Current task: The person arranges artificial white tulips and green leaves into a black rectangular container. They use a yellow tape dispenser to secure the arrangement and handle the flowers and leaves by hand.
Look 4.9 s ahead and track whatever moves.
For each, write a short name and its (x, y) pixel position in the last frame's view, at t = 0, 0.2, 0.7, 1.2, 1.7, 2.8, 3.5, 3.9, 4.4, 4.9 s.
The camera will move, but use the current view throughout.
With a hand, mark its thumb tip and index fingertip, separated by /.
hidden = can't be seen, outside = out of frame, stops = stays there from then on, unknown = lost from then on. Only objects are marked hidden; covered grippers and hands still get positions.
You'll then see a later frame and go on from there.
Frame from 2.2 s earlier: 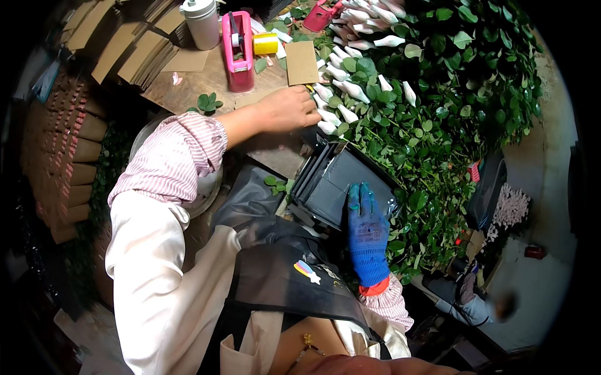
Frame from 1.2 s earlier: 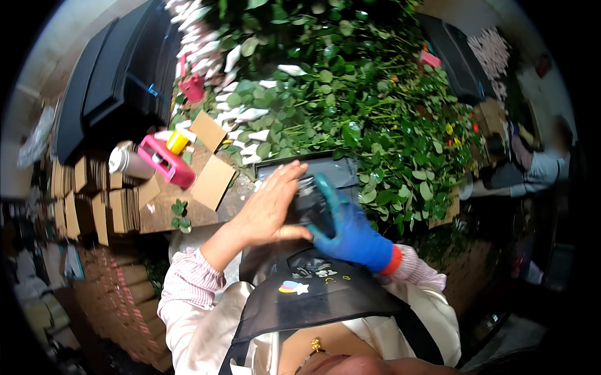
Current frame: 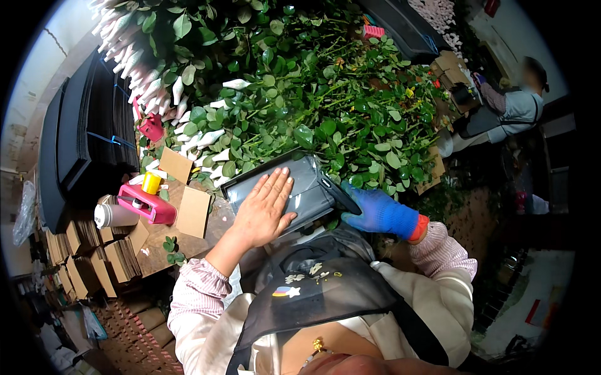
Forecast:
metal scissors with dark handles: (336, 192) (333, 191) (297, 214) (220, 211) stops
single yellow tape roll: (148, 189) (148, 189) (148, 189) (148, 189) (148, 189) (148, 189) (148, 189) (148, 189) (150, 187) (243, 217)
stack of yellow tape rolls: (152, 181) (152, 181) (152, 181) (152, 181) (152, 181) (152, 181) (152, 181) (152, 181) (154, 177) (259, 205)
small black tape spool: (139, 206) (139, 206) (139, 206) (139, 206) (139, 206) hidden (241, 226) (273, 214) (275, 217) hidden
right hand: (344, 217)/(345, 182) (344, 215)/(348, 186) (323, 240)/(311, 194) (294, 206)/(285, 178) (290, 210)/(281, 188) (301, 203)/(297, 179) (249, 227)/(235, 207) (252, 236)/(235, 225) (247, 235)/(233, 227) (265, 232)/(238, 190)

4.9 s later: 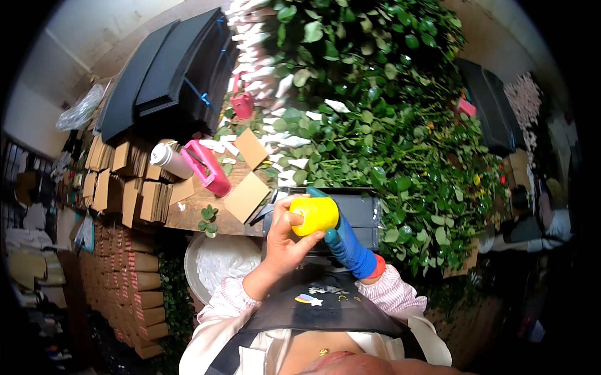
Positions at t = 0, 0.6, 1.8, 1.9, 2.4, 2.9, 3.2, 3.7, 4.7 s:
single yellow tape roll: (298, 217) (278, 216) (307, 227) (305, 226) (295, 224) (290, 223) (297, 224) (311, 223) (291, 237)
stack of yellow tape rolls: (320, 214) (343, 214) (222, 152) stops
small black tape spool: hidden hidden hidden (316, 229) (314, 230) (304, 230) (302, 226) (310, 221) hidden
left hand: (323, 235)/(303, 223) (282, 225)/(282, 203) (318, 232)/(311, 204) (317, 232)/(310, 207) (303, 232)/(301, 207) (296, 223)/(295, 204) (294, 220)/(295, 198) (300, 234)/(296, 221) (282, 241)/(281, 235)
right hand: (326, 233)/(313, 192) (359, 209)/(326, 206) (311, 236)/(313, 206) (311, 237)/(311, 208) (304, 238)/(309, 213) (299, 237)/(300, 211) (295, 241)/(308, 201) (307, 234)/(316, 197) (300, 244)/(288, 226)

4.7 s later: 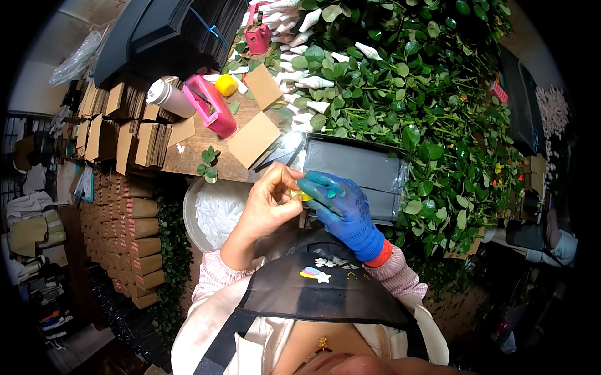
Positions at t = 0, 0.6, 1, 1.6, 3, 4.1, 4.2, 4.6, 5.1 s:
single yellow tape roll: (304, 194) (300, 193) (302, 194) (305, 190) (305, 180) stops
left hand: (294, 199)/(293, 191) (296, 194)/(295, 188) (290, 189)/(292, 188) (296, 193)/(296, 187) (288, 179)/(292, 163) (302, 191)/(291, 184) (302, 193)/(292, 186) (292, 187)/(290, 188) (314, 199)/(291, 175)

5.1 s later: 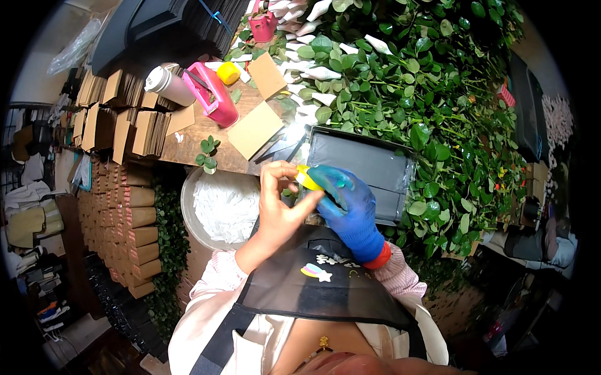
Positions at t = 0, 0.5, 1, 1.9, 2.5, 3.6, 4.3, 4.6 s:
single yellow tape roll: (308, 178) (309, 178) (269, 151) (196, 82) (200, 90) (208, 93) (204, 90) (202, 90)
left hand: (319, 198)/(296, 173) (300, 185)/(295, 182) (234, 140)/(236, 139) (178, 72)/(178, 66) (198, 90)/(190, 71) (200, 95)/(196, 80) (199, 96)/(189, 80) (196, 97)/(192, 90)
right hand: (317, 196)/(316, 171) (315, 197)/(316, 174) (303, 206)/(309, 173) (305, 192)/(300, 168) (305, 192)/(301, 168) (304, 198)/(302, 175) (299, 200)/(297, 177) (298, 200)/(296, 178)

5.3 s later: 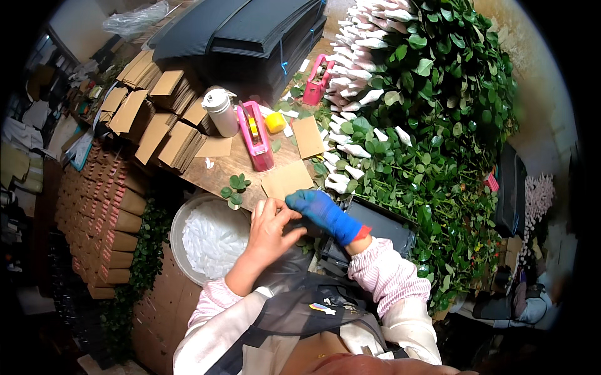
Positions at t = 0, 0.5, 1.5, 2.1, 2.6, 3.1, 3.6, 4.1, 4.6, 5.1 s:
rose bouquet wrapped in black corrugated paper: (374, 232) (374, 232) (374, 232) (374, 232) (374, 232) (374, 232) (374, 232) (398, 241) (440, 345) (435, 338)
left hand: (299, 226)/(294, 219) (267, 162)/(264, 167) (425, 233)/(434, 222) (279, 159)/(271, 154) (263, 148)/(262, 160) (368, 221)/(353, 224) (333, 243)/(323, 242) (354, 206)/(366, 219) (440, 357)/(463, 322) (418, 294)/(428, 287)
right hand: (289, 207)/(288, 205) (294, 210)/(297, 207) (392, 284)/(385, 287) (374, 289)/(383, 287) (373, 294)/(379, 299) (384, 297)/(387, 300) (369, 268)/(370, 255) (397, 297)/(396, 284) (433, 356)/(432, 339) (433, 365)/(434, 357)

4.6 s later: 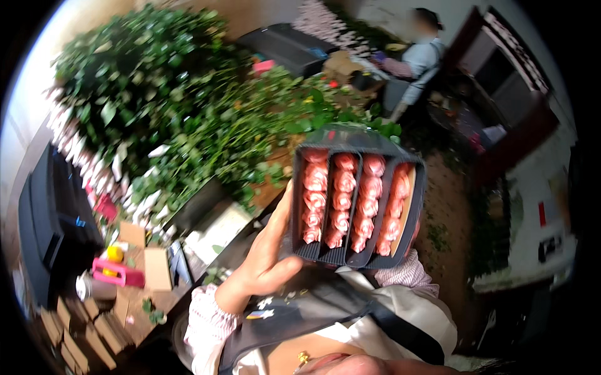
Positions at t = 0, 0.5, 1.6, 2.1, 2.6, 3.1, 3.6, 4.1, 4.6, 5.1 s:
rose bouquet wrapped in black corrugated paper: (357, 197) (379, 177) (399, 249) hidden hidden hidden hidden hidden hidden hidden
black corrugated paper sheet: hidden hidden hidden hidden (22, 243) hidden (152, 181) (164, 211) (213, 243) (210, 238)
left hand: (292, 255)/(290, 188) (271, 211)/(270, 196) (250, 221)/(248, 212) (200, 247)/(197, 239) (45, 278)/(32, 271) (41, 247)/(23, 233) (100, 245)/(80, 229) (168, 246)/(201, 266) (197, 251)/(191, 250) (215, 240)/(197, 218)
right hand: (379, 201)/(356, 197) (410, 188)/(403, 184) (339, 230)/(340, 230) (269, 263)/(259, 242) (201, 283)/(195, 268) (159, 278)/(125, 251) (228, 122)/(216, 106) (203, 136)/(179, 126) (184, 201)/(179, 199) (178, 207)/(166, 196)

